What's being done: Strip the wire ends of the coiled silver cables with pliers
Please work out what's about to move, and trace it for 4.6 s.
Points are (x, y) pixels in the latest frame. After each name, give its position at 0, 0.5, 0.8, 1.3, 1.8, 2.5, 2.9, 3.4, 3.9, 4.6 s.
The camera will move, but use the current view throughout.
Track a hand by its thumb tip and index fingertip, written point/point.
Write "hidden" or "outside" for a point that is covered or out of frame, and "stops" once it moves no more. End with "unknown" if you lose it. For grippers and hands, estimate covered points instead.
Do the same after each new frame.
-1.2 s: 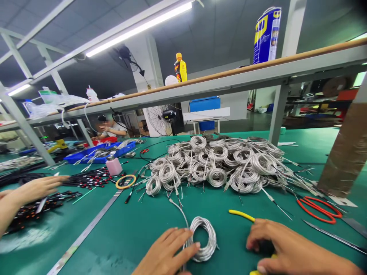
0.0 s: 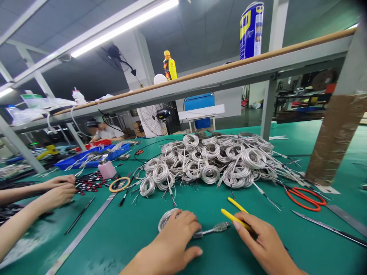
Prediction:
yellow-handled pliers: (244, 219) (238, 215) (230, 209) (229, 207) (239, 222) (239, 218) (239, 214) stops
coiled silver cable: (173, 225) (192, 242) (189, 250) (171, 233) (175, 230) (179, 227) (192, 218) (192, 220) (198, 223) (198, 223)
left hand: (199, 242)/(200, 229) (203, 210)/(202, 213) (204, 217)/(207, 216) (203, 232)/(206, 219) unknown
right hand: (235, 221)/(234, 227) (214, 208)/(217, 220) (214, 202)/(214, 212) (216, 200)/(215, 207) (213, 221)/(211, 225) (215, 213)/(215, 220) (217, 213)/(215, 209) (219, 214)/(214, 198) stops

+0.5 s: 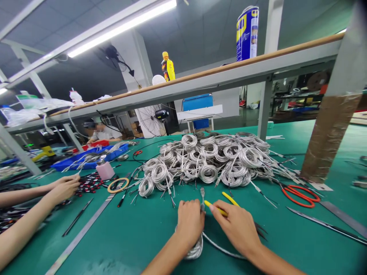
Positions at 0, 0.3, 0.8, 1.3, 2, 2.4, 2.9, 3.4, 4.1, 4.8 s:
yellow-handled pliers: (236, 213) (229, 207) (227, 205) (238, 221) (238, 216) (237, 212) stops
coiled silver cable: (192, 241) (188, 248) (171, 232) (174, 230) (179, 226) (191, 217) (191, 219) (197, 221) stops
left hand: (202, 209)/(201, 212) (203, 216)/(206, 215) (202, 230)/(205, 218) unknown
right hand: (213, 207)/(216, 218) (213, 201)/(213, 211) (215, 199)/(214, 206) (212, 219)/(210, 224) (214, 212)/(214, 219) (216, 211)/(214, 208) (217, 212)/(213, 198) stops

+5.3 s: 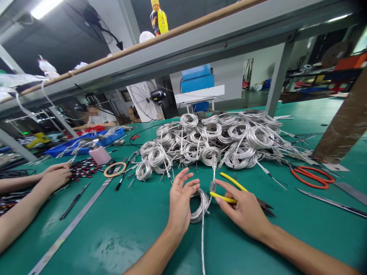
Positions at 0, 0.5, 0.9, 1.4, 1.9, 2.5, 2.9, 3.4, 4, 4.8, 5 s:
left hand: (198, 184)/(188, 170) (203, 185)/(192, 170) (202, 187)/(192, 170) (204, 189)/(194, 170) (198, 183)/(197, 179) (201, 182)/(200, 186) (203, 188)/(204, 181) (213, 198)/(222, 202) (217, 201)/(216, 211) (218, 196)/(221, 210) (218, 198)/(222, 208)
right hand: (219, 198)/(213, 183) (217, 197)/(213, 185) (217, 197)/(213, 185) (218, 197)/(213, 184) (218, 197)/(213, 184) (217, 197)/(214, 184) (218, 196)/(214, 184) (219, 193)/(214, 184) (220, 195)/(216, 186) (217, 193)/(212, 186) (219, 187)/(214, 187)

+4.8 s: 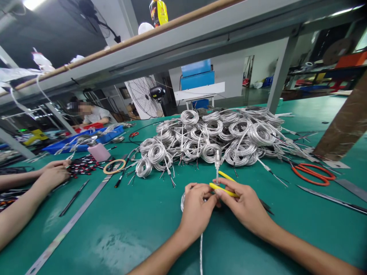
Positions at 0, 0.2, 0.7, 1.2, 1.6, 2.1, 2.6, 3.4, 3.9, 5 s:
left hand: (219, 193)/(222, 206) (219, 194)/(222, 204) (218, 194)/(221, 201) (214, 189)/(217, 205) (214, 189)/(216, 207) (211, 189)/(215, 204) (212, 188)/(216, 201) (220, 195)/(220, 204) (212, 188)/(220, 185) (220, 192)/(226, 194)
right hand: (218, 190)/(213, 183) (220, 184)/(215, 184) (220, 182)/(215, 185) (217, 189)/(213, 179) (220, 181)/(215, 186) (216, 190)/(213, 175) (218, 188)/(214, 172) (219, 183)/(216, 181) (221, 179)/(217, 179) (220, 183)/(216, 183)

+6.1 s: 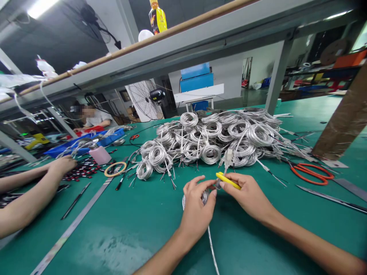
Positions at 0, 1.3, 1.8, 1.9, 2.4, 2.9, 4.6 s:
left hand: (215, 192)/(219, 184) (213, 189)/(220, 188) (218, 191)/(225, 189) (215, 189)/(223, 188) (217, 191)/(223, 202) (217, 190)/(222, 204) (215, 186)/(222, 190)
right hand: (221, 183)/(221, 189) (217, 189)/(212, 174) (221, 179)/(216, 184) (221, 182)/(214, 178) (221, 177)/(217, 185) (219, 185)/(215, 180) (219, 182)/(212, 175)

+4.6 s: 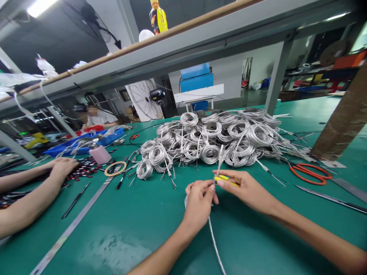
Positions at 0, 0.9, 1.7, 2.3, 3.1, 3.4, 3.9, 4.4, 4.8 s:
yellow-handled pliers: (237, 184) (236, 191) (238, 187) (239, 186) (238, 190) (239, 188) (240, 186) (238, 195) (237, 188)
left hand: (214, 185)/(222, 189) (217, 187)/(224, 201) (225, 194)/(226, 207) (226, 197)/(228, 197) (217, 191)/(221, 205) (220, 190)/(223, 204) (228, 200)/(225, 201) (214, 189)/(218, 205) (219, 192)/(221, 206)
right hand: (219, 181)/(212, 175) (217, 188)/(215, 176) (219, 181)/(219, 186) (221, 178)/(221, 188) (219, 182)/(218, 185) (223, 179)/(217, 179) (223, 175)/(222, 188) (218, 186)/(213, 175) (217, 182)/(218, 186)

